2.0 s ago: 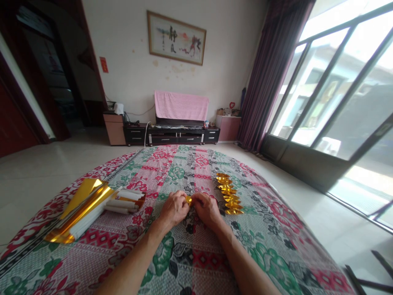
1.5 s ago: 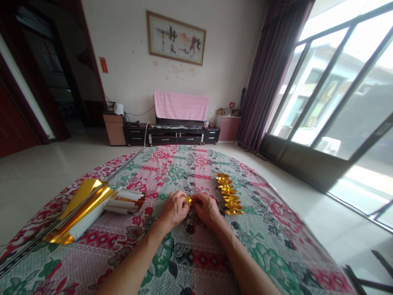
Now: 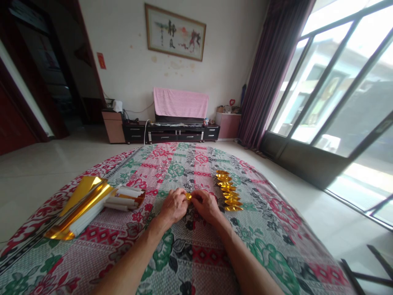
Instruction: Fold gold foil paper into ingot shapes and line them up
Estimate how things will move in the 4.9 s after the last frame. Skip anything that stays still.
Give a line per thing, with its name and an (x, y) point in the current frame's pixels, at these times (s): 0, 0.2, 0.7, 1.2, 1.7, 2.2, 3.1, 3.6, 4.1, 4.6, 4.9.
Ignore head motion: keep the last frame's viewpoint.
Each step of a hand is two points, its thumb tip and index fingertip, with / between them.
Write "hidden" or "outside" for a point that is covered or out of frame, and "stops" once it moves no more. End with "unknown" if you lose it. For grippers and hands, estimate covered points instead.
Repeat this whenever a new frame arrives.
left hand: (186, 200)/(188, 203) (186, 199)/(188, 203) (184, 198)/(187, 205) (186, 198)/(189, 201) (185, 201)/(188, 202) (182, 199)/(188, 201) (175, 194)/(182, 195) (176, 195)/(183, 196) (177, 195)/(183, 196) stops
right hand: (195, 200)/(191, 198) (195, 200)/(191, 198) (194, 200)/(191, 199) (194, 200)/(192, 198) (194, 200)/(191, 198) (193, 201)/(191, 198) (191, 201)/(191, 198) (185, 201)/(189, 196) stops

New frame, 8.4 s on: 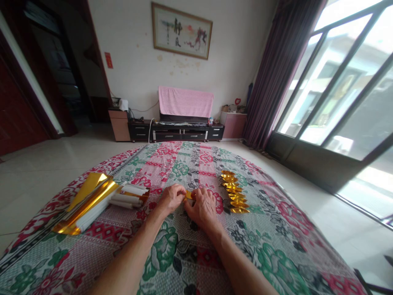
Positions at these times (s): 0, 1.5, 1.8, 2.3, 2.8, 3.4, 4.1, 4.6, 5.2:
left hand: (182, 195)/(186, 195) (181, 201)/(189, 202) (183, 200)/(188, 202) (183, 200)/(187, 203) (183, 202)/(187, 202) (185, 192)/(190, 191) stops
right hand: (188, 200)/(193, 197) (200, 208)/(192, 204) (199, 205)/(191, 204) (195, 204)/(192, 207) (196, 198)/(195, 202) (199, 192)/(197, 197) (198, 192)/(198, 195) (198, 192)/(197, 195) (204, 191)/(198, 190)

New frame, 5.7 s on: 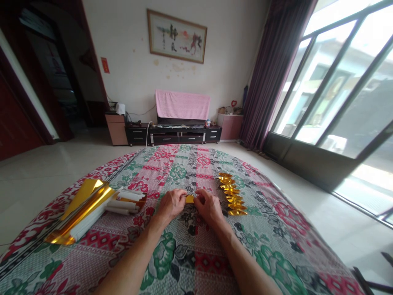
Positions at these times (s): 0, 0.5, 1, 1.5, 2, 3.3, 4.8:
right hand: (197, 199)/(195, 194) (197, 200)/(194, 200) (197, 197)/(195, 202) (197, 198)/(196, 203) (196, 199)/(193, 202) (198, 194)/(195, 190) (195, 196)/(191, 193)

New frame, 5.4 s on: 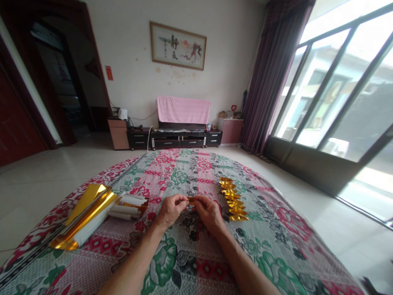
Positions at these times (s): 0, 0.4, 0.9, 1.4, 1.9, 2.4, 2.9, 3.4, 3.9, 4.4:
small folded gold foil paper: (191, 200) (192, 199) (191, 200) (191, 201) (191, 202) (192, 201) (191, 208) (193, 207) (192, 203) (188, 203)
right hand: (196, 202)/(192, 200) (199, 201)/(194, 199) (197, 202)/(193, 198) (196, 204)/(193, 198) (197, 203)/(196, 196) (202, 205)/(195, 199) (199, 209)/(193, 203) (199, 202)/(197, 195) (201, 199)/(199, 191) (198, 208)/(193, 202)

